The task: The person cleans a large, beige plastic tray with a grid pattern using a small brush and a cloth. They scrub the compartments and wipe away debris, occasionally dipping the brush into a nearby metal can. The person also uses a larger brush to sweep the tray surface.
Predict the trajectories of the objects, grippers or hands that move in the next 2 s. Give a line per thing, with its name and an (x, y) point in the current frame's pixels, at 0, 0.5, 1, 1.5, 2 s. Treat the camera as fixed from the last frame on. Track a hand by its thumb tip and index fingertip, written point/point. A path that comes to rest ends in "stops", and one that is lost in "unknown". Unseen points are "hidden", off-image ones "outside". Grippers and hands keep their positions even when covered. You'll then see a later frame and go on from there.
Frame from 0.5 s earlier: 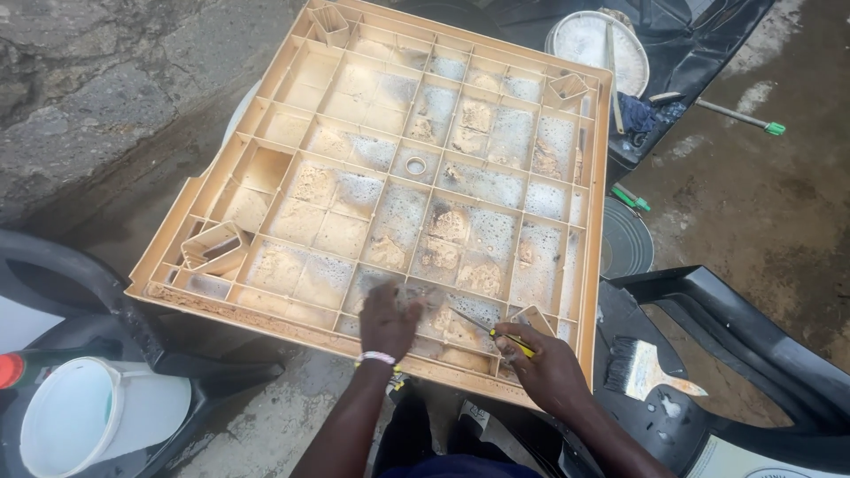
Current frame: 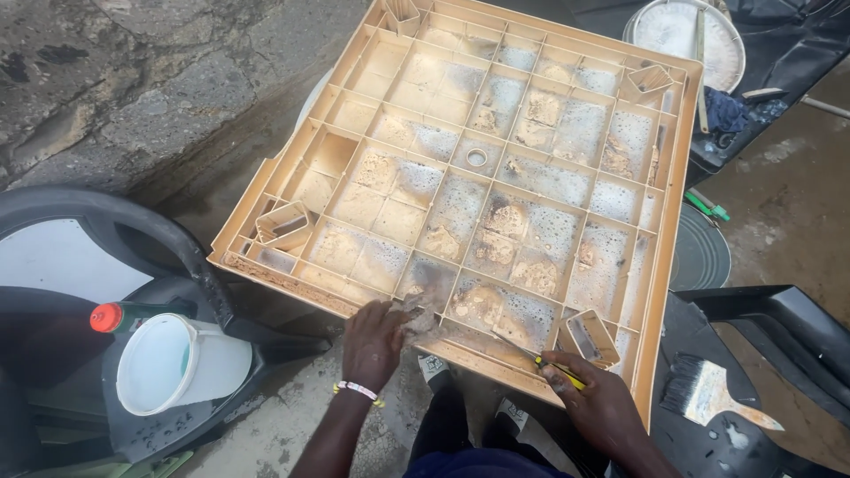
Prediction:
yellow-handled knife: (539, 360) (444, 344) (446, 351) (470, 348) (561, 393)
small grey cloth: (417, 316) (409, 331) (425, 332) (449, 353) (513, 364)
left hand: (403, 329)/(408, 315) (380, 331)/(388, 316) (407, 340)/(416, 331) (410, 345)/(419, 337) (412, 333)/(409, 332)
right hand: (545, 367)/(541, 356) (444, 347)/(443, 341) (450, 359)/(450, 353) (475, 350)/(466, 335) (568, 404)/(560, 390)

